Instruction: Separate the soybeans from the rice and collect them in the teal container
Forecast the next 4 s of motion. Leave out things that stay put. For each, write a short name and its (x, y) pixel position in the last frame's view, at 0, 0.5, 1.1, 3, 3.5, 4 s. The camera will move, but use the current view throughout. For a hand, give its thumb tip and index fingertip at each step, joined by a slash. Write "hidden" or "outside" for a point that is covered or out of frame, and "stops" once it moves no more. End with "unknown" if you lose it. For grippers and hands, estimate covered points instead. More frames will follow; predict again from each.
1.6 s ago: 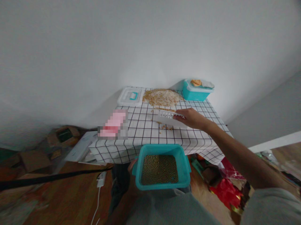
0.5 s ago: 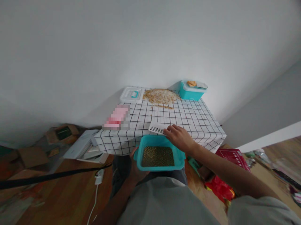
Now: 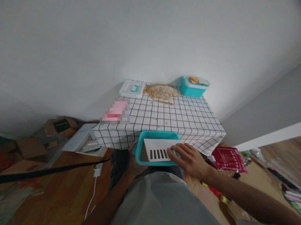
open teal container: (157, 149) (159, 149) (158, 150) (152, 108) (155, 110) (157, 111)
white slotted plastic divider: (162, 150) (163, 110) (160, 137) (195, 99) hidden hidden
left hand: (149, 161)/(139, 144) (150, 160)/(139, 144) (149, 160)/(138, 143) (147, 119)/(131, 103) (149, 124)/(131, 105) (148, 123)/(137, 105)
right hand: (174, 158)/(168, 153) (169, 116)/(168, 115) (171, 144)/(166, 141) (203, 98)/(198, 101) unknown

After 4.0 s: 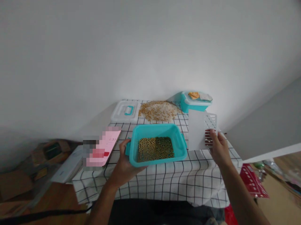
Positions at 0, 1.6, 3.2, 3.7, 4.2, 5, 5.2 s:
open teal container: (157, 145) hidden hidden (163, 154) stops
white slotted plastic divider: hidden (204, 136) (202, 134) (200, 132) (192, 116) (163, 123) (162, 124)

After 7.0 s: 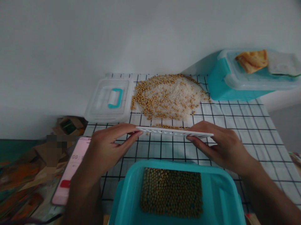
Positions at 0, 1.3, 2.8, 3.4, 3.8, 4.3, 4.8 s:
white slotted plastic divider: (173, 132) (169, 138) (170, 133) (173, 137) (179, 134) (179, 124) (177, 116)
left hand: (139, 136)/(140, 130) (137, 140)/(139, 134) (141, 138)/(141, 133) (142, 141)/(142, 135) (146, 136)/(147, 133) (149, 128)/(150, 124) (150, 121)/(150, 115)
right hand: (192, 141)/(188, 136) (189, 150)/(180, 141) (191, 142)/(185, 135) (193, 143)/(187, 137) (197, 141)/(191, 135) (196, 130)/(194, 126) (194, 121)/(193, 119)

